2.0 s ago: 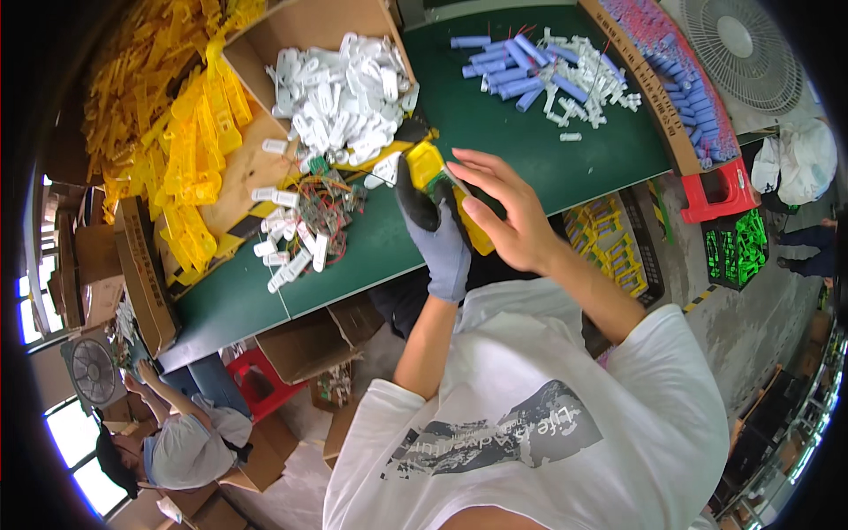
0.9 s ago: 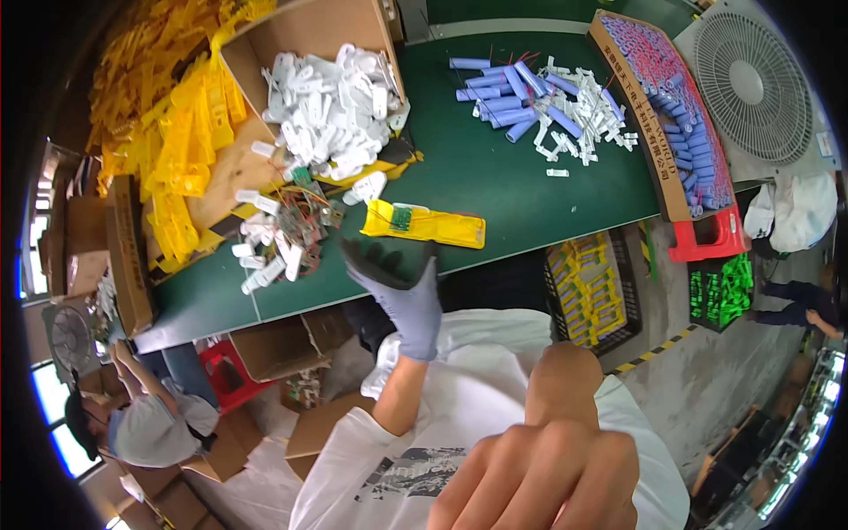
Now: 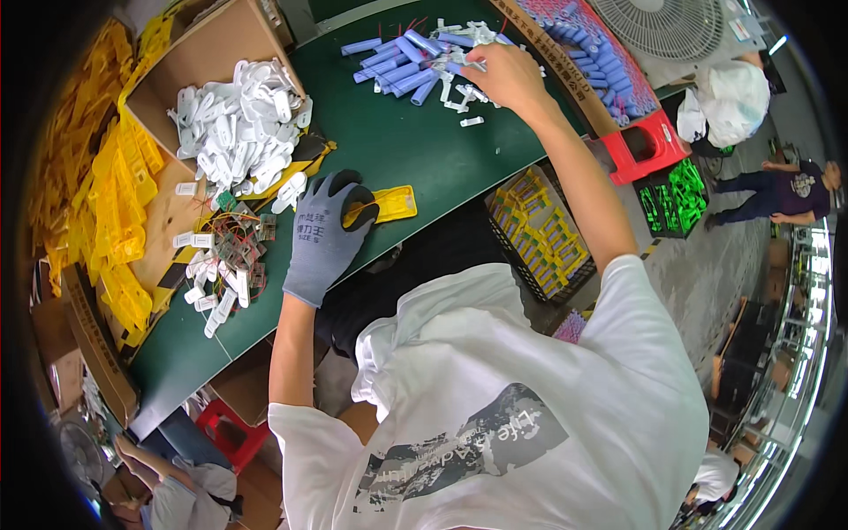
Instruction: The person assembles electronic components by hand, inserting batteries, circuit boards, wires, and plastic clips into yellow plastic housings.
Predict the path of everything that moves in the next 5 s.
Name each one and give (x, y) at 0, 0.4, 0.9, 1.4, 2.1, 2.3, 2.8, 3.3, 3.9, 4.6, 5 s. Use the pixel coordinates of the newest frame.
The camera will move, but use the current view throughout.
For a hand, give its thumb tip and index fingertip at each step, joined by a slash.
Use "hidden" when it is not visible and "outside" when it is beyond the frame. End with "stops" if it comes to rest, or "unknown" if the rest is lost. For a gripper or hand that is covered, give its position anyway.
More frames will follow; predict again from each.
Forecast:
yellow plastic housing: (370, 208) (372, 186) (370, 193) (372, 194) (370, 197) (366, 198) (358, 198) (362, 195) (370, 190) (364, 193) (363, 193)
blue cylindrical battery: (474, 66) (445, 90) (385, 179) (380, 180) (380, 186) (377, 187) (372, 189) (372, 189) (379, 185) stops
small white plastic clip: (472, 122) (472, 122) (472, 122) (472, 122) (472, 122) (472, 122) (472, 122) (472, 122) (479, 121) (416, 172) (411, 173)
left hand: (372, 211)/(367, 197) (374, 195)/(369, 186) (358, 206)/(348, 187) (357, 209)/(348, 185) (357, 210)/(348, 188) (350, 207)/(347, 191) (346, 208)/(339, 197) (352, 213)/(342, 184) (364, 203)/(355, 185) (372, 200)/(327, 146) (370, 210)/(329, 153)
right hand: (468, 64)/(474, 55) (438, 110)/(448, 94) (391, 187)/(393, 171) (385, 192)/(375, 175) (389, 193)/(383, 180) (387, 195)/(381, 181) (384, 192)/(376, 181) (386, 186)/(379, 167) (487, 117)/(495, 118) (423, 180)/(423, 174) (420, 191)/(421, 181)

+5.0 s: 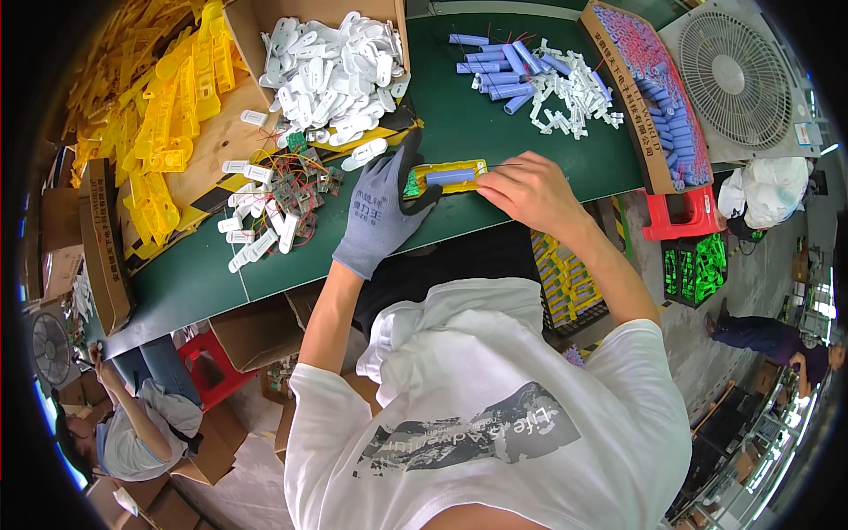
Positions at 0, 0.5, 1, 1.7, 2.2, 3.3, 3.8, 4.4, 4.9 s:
yellow plastic housing: (439, 179) (447, 171) outside outside stops
blue cylindrical battery: (450, 176) (472, 176) outside hidden hidden hidden hidden hidden hidden
small white plastic clip: (481, 174) (505, 185) hidden hidden hidden hidden hidden hidden hidden
yellow plastic housing: hidden hidden hidden hidden (119, 219) (160, 206) (185, 294) (409, 336) (329, 295)
green circuit board with wired white module: hidden hidden hidden hidden hidden hidden hidden (328, 178) (369, 122)
left hand: (433, 196)/(413, 130) (383, 225)/(356, 181) (377, 235)/(365, 203) (388, 253)/(378, 223) (366, 264)/(455, 176) (189, 216)/(154, 223) (145, 326)/(141, 282) (411, 327)/(433, 303) (373, 313)/(366, 287)
right hand: (485, 192)/(489, 184) (505, 190)/(520, 177) (532, 3)/(551, 7) outside (608, 324)/(549, 401) (597, 292)/(586, 290) (749, 485)/(748, 462) (351, 184)/(343, 149) (361, 152)/(367, 114)

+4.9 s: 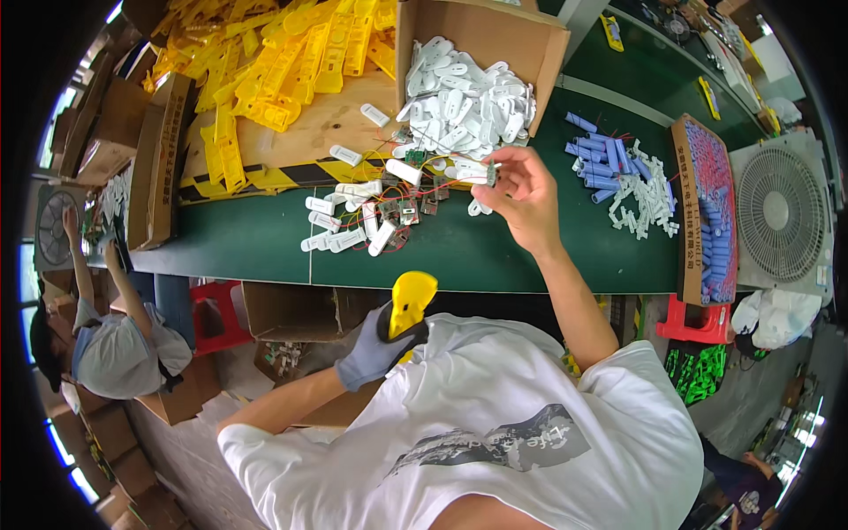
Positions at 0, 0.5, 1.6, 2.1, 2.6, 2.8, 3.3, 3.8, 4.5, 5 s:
yellow plastic housing: (409, 313) (524, 222) (609, 267) (498, 232) (461, 213) (463, 208) (497, 220) (521, 218) (556, 220) (498, 180)
green circuit board with wired white module: (488, 174) (565, 201) hidden (523, 249) (505, 224) (514, 255) (517, 258) (514, 249) (528, 278) (501, 256)
left hand: (423, 335)/(422, 309) (490, 205)/(501, 191) (552, 306)/(551, 251) (469, 238)/(457, 218) (421, 196)/(419, 184) (421, 203)/(411, 180) (447, 214)/(428, 186) (447, 219)/(455, 192) (485, 192)/(497, 192) (439, 156)/(445, 153)
right hand: (472, 197)/(486, 165) (554, 221)/(562, 182) (544, 257)/(555, 237) (514, 260)/(524, 234) (499, 232)/(509, 220) (504, 254)/(503, 264) (514, 257)/(510, 277) (508, 250)/(505, 254) (534, 274)/(504, 258) (502, 294)/(506, 250)

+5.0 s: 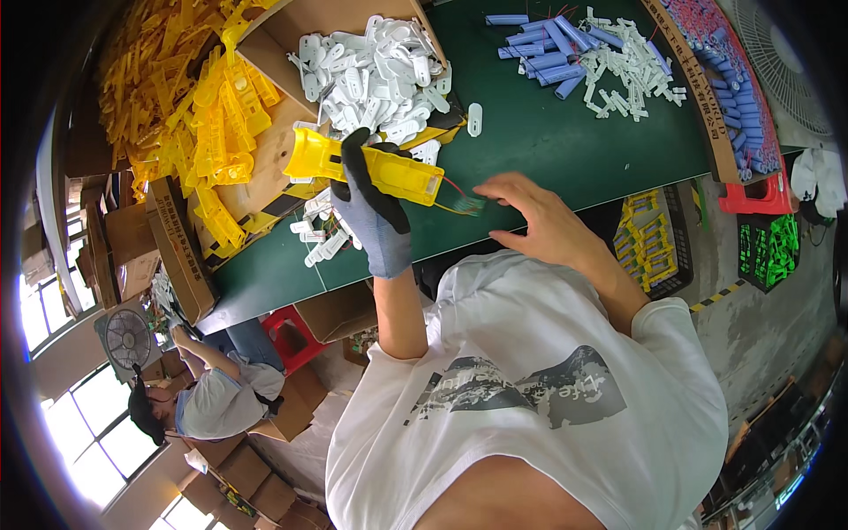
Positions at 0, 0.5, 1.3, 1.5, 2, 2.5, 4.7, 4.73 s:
yellow plastic housing: (366, 166) (364, 163) (354, 174) (358, 171) (369, 163) (383, 155) (459, 167) (456, 169)
green circuit board with wired white module: (469, 204) (501, 215) (521, 192) (527, 195) (517, 204) (522, 225) (471, 149) (471, 149)
left hand: (350, 147)/(366, 134) (329, 146)/(359, 127) (317, 168)/(346, 146) (323, 164)/(350, 144) (329, 154)/(359, 136) (374, 138)/(385, 134) (449, 156)/(445, 129) (441, 153)/(438, 125)
right hand: (498, 237)/(480, 192) (482, 238)/(476, 204) (499, 207)/(521, 180) (502, 211)/(531, 187) (501, 228)/(524, 192) (511, 241)/(520, 213) (482, 162)/(482, 165) (481, 162)/(481, 165)

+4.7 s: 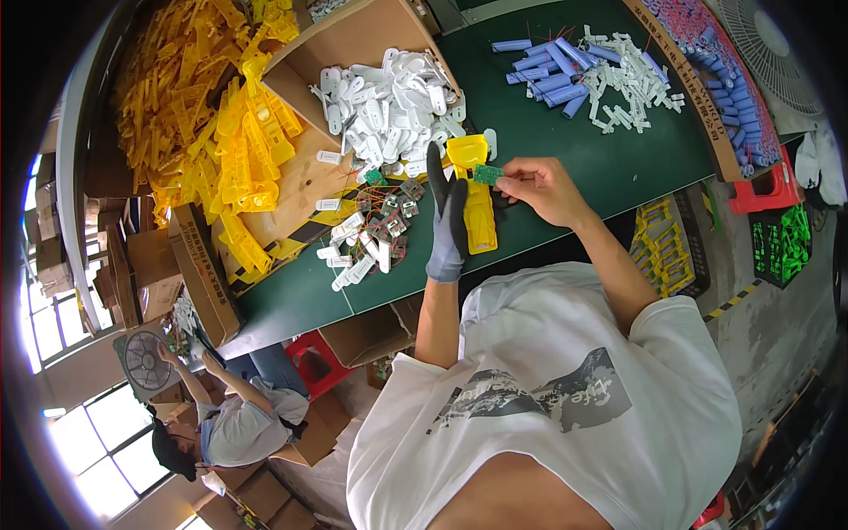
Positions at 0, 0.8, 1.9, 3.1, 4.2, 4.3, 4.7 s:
white oval plastic switch cover: (490, 143) (490, 143) (490, 143) (483, 155) (489, 196) (489, 194) (478, 172)
left hand: (460, 180)/(455, 153) (466, 179)/(460, 151) (473, 184)/(449, 149) (468, 181)/(465, 165) (483, 180)/(477, 160) stops
right hand: (498, 185)/(498, 188) (492, 181)/(495, 183) (492, 183)/(499, 185) (498, 153)/(491, 146) (506, 177)/(502, 173) (501, 177)/(500, 170) (490, 179)/(488, 155)

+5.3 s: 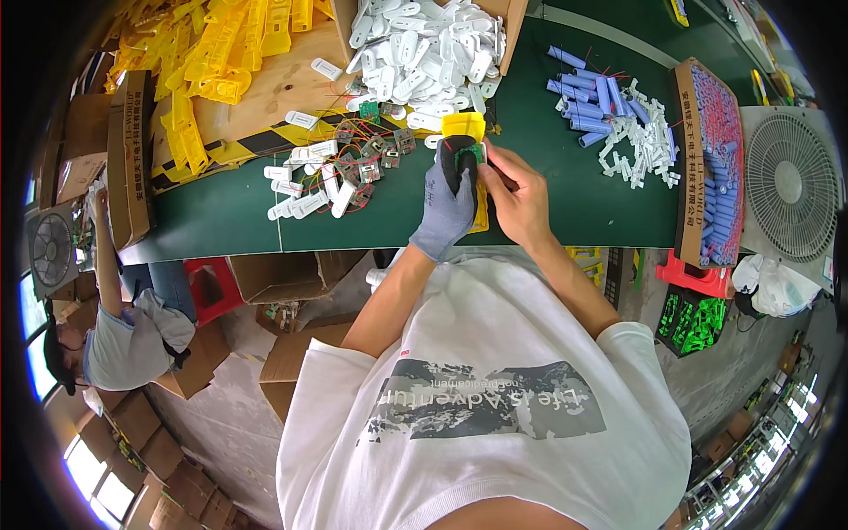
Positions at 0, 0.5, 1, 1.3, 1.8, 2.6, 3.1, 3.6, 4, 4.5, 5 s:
yellow plastic housing: (473, 172) (473, 172) (478, 174) (463, 178) (496, 185) (496, 185) (496, 179) (500, 177) stops
green circuit board with wired white module: (473, 154) (478, 153) (485, 153) (462, 156) (473, 174) hidden hidden hidden hidden hidden hidden
blue cylindrical battery: hidden hidden hidden hidden hidden hidden (603, 123) (605, 130) (597, 187) (526, 177) (517, 176)
left hand: (468, 161)/(471, 145) (473, 160)/(473, 144) (479, 165)/(480, 145) (456, 159)/(454, 139) (430, 212)/(393, 163) (471, 195)/(482, 180) (477, 185)/(482, 172) (484, 183)/(491, 167) (490, 181)/(494, 164) stops
right hand: (480, 169)/(481, 141) (488, 168)/(485, 142) (494, 173)/(496, 145) (481, 187)/(484, 147) (520, 211)/(531, 175) (518, 213)/(523, 179) (597, 136)/(599, 121) (618, 138)/(623, 134) (581, 188)/(608, 179) (517, 183)/(524, 166) (527, 185)/(524, 171)

